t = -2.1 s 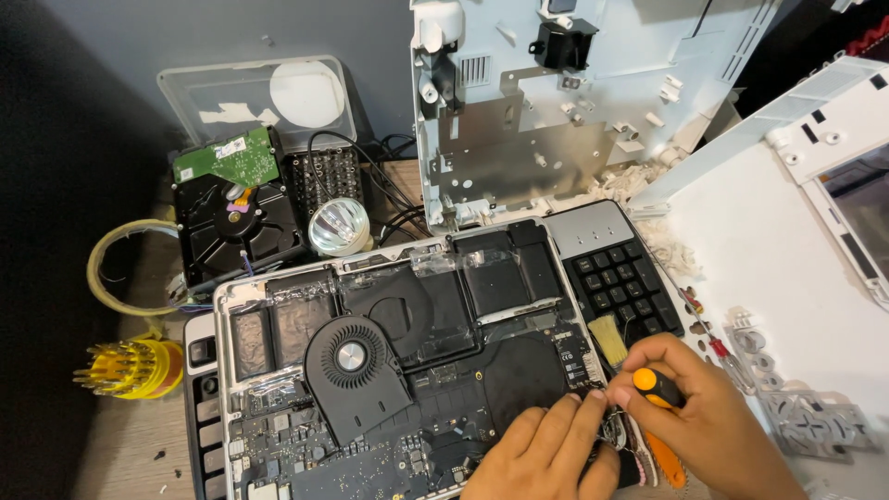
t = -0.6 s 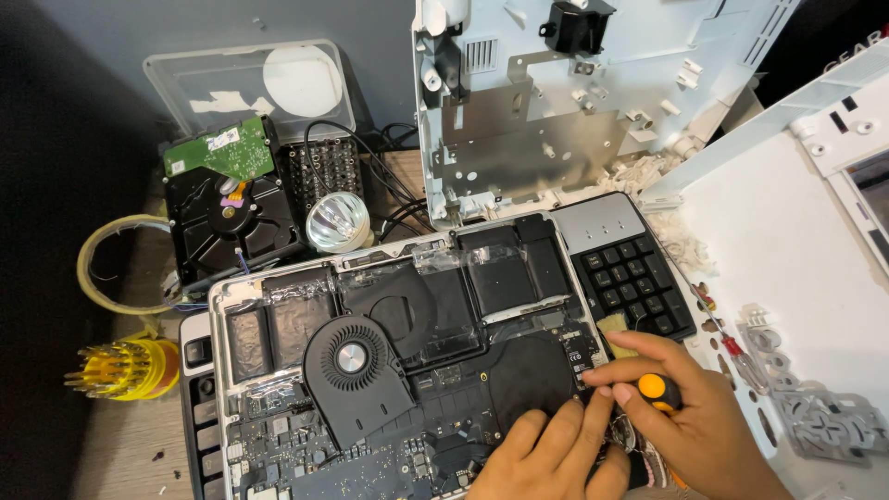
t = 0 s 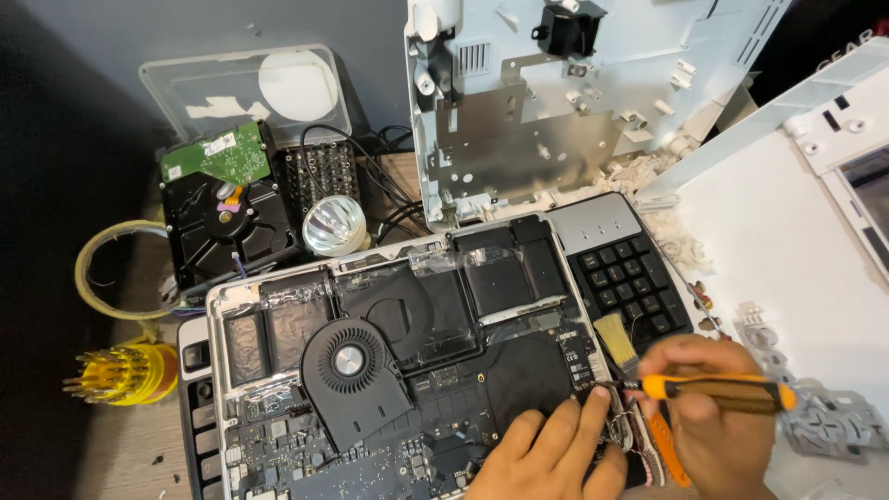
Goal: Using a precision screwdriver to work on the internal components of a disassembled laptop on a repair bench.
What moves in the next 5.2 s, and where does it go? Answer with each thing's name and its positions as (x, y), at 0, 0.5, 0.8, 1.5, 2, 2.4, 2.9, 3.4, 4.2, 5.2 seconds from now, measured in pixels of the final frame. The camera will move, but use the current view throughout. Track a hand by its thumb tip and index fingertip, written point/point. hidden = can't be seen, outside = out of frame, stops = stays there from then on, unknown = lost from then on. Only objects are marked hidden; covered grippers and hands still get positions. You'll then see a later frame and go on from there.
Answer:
orange and black precision screwdriver: (708, 392) (683, 375) (685, 378) (685, 382) (686, 384) (691, 385) (685, 383) (686, 383) (768, 434) (645, 414)
left hand: (623, 457)/(608, 454) (623, 455)/(603, 454) (623, 452)/(603, 453) (622, 454)/(604, 454) (627, 461)/(604, 455) (622, 459)/(605, 453) (619, 457)/(604, 454) (618, 454)/(605, 452) (624, 464)/(612, 462) (584, 464)/(585, 392)
right hand: (692, 407)/(672, 359) (666, 383)/(647, 350) (670, 386)/(649, 349) (671, 395)/(650, 351) (672, 395)/(650, 354) (676, 398)/(655, 355) (675, 398)/(652, 353) (673, 392)/(651, 354) (702, 390)/(712, 376) (602, 418)/(607, 410)

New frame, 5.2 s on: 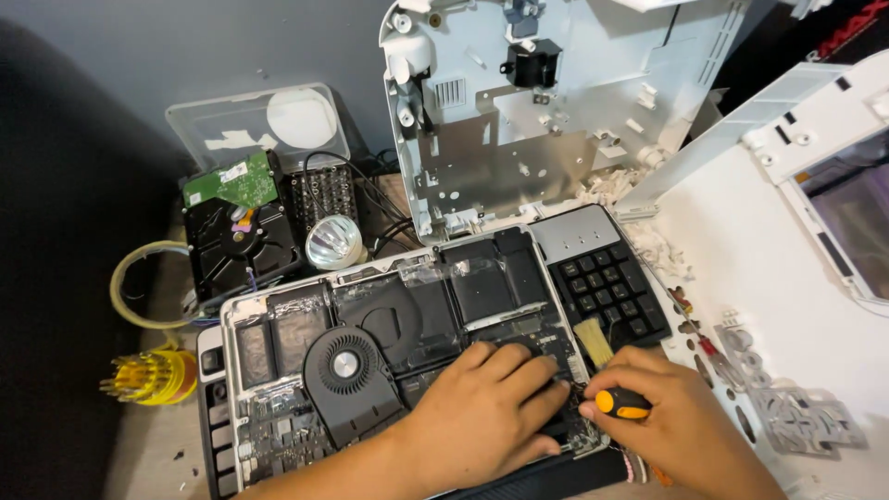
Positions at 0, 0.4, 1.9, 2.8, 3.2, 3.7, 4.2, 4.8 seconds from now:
orange and black precision screwdriver: (622, 404) (609, 401) (608, 399) (607, 400) (607, 402) (607, 402) (608, 401) (645, 370)
right hand: (583, 409)/(587, 402) (590, 412)/(588, 402) (590, 410)/(591, 401) (593, 410)/(592, 402) (593, 415)/(593, 403) (593, 414)/(593, 403) (596, 414)/(594, 402) (621, 372)/(616, 366)

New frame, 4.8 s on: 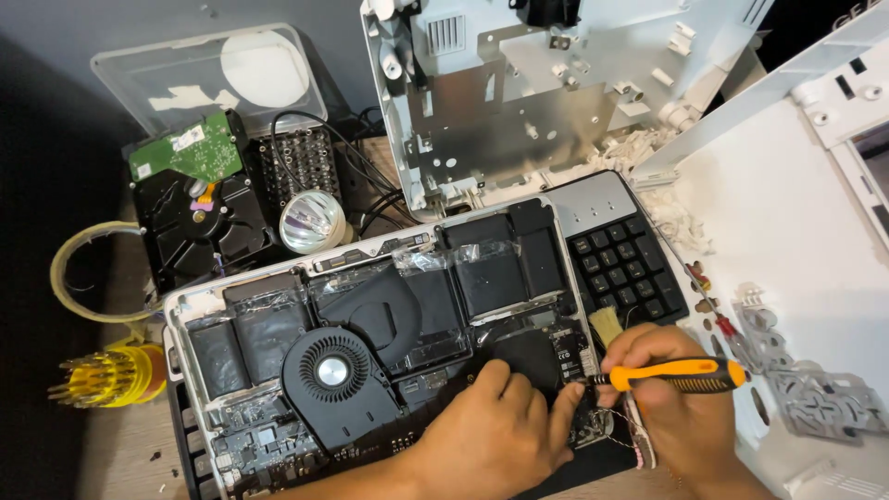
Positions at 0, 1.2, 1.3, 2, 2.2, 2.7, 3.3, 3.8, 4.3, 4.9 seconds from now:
orange and black precision screwdriver: (670, 376) (667, 367) (666, 367) (667, 364) (681, 356) stops
black laptop cooling fan: (340, 392) (387, 436) stops
right hand: (643, 380)/(633, 368) (628, 366)/(635, 368) (623, 362)/(633, 369) (621, 355)/(632, 369) (640, 347)/(647, 361) (630, 352)/(640, 367) (631, 351)/(638, 367) (633, 351)/(638, 365) (638, 344)/(639, 362) (642, 342)/(642, 362)

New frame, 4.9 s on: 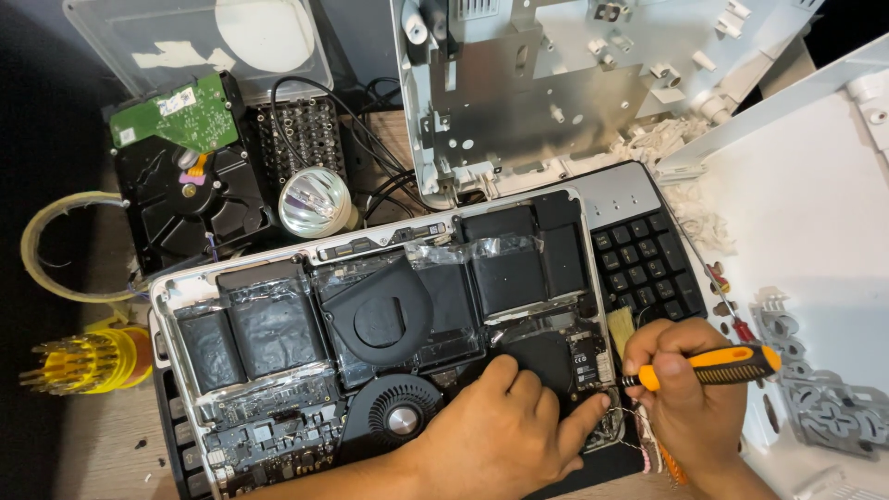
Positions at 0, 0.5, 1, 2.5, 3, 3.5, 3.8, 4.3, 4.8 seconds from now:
right hand: (666, 352)/(662, 371) (647, 354)/(652, 374) (644, 356)/(652, 372) (645, 349)/(651, 366) (645, 347)/(652, 366) (650, 345)/(653, 365) (655, 346)/(658, 364) (655, 354)/(656, 364) (654, 356)/(657, 364)

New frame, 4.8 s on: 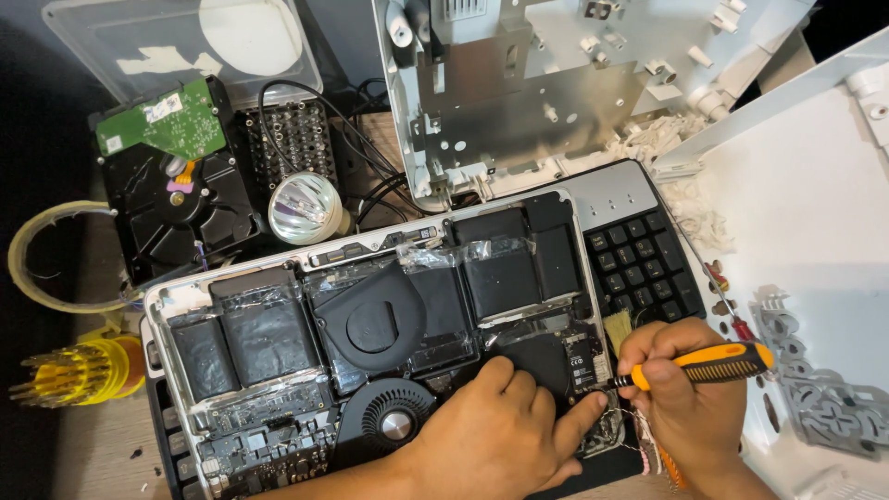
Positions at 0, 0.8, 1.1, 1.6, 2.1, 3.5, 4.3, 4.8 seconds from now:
orange and black precision screwdriver: (694, 367) (685, 363) (685, 362) (687, 362) (687, 362) (686, 360) (689, 366) (782, 406)
left hand: (578, 473)/(600, 397) (576, 471)/(599, 398) (579, 468)/(591, 396) (584, 464)/(582, 400) (588, 465)/(582, 400) (585, 464)/(584, 393) (587, 462)/(582, 397) (588, 487)/(557, 452)
right hand: (650, 361)/(654, 369) (633, 347)/(646, 370) (633, 344)/(644, 368) (635, 346)/(645, 369) (634, 348)/(646, 371) (641, 348)/(649, 367) (641, 355)/(648, 372) (737, 381)/(723, 379)

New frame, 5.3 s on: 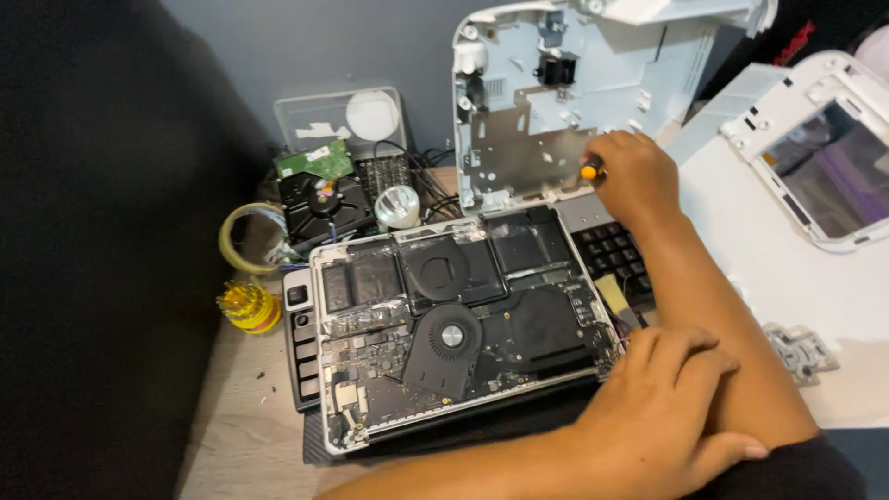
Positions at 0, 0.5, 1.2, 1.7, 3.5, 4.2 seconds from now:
orange and black precision screwdriver: (593, 168) (620, 152) (636, 143) (638, 144) (669, 226) (664, 300)
left hand: (756, 447)/(730, 362) (792, 499)/(815, 479) (756, 418)/(752, 373) (778, 453)/(789, 433) (583, 425)/(596, 414) (584, 380)/(581, 351)
right hand: (603, 172)/(589, 164) (625, 152)/(627, 147) (628, 146)/(637, 141) (631, 143)/(639, 143) (638, 202)/(623, 221) (653, 308)/(622, 297)

